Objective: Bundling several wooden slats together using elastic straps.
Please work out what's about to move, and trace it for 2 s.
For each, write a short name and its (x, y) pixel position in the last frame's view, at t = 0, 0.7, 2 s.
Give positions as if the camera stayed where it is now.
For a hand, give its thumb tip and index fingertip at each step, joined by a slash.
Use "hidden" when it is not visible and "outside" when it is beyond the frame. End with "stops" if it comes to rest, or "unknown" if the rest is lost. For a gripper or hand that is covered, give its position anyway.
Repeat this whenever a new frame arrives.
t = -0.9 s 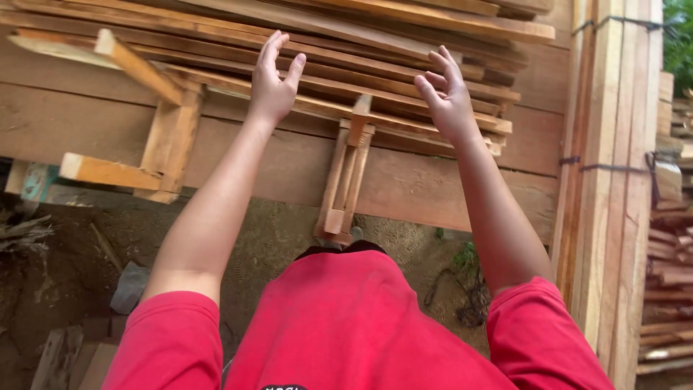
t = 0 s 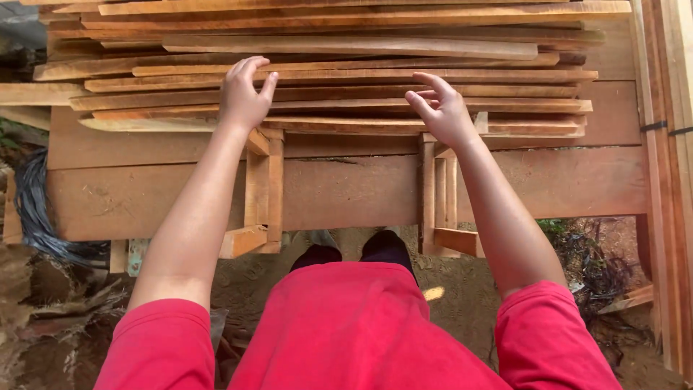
bunch of wooden slats: (336, 100) (336, 100) (340, 135)
left hand: (272, 75)/(266, 61) (262, 84)/(256, 78) (321, 106)/(304, 83)
right hand: (409, 95)/(417, 75) (404, 77)/(408, 59) (379, 103)/(391, 80)

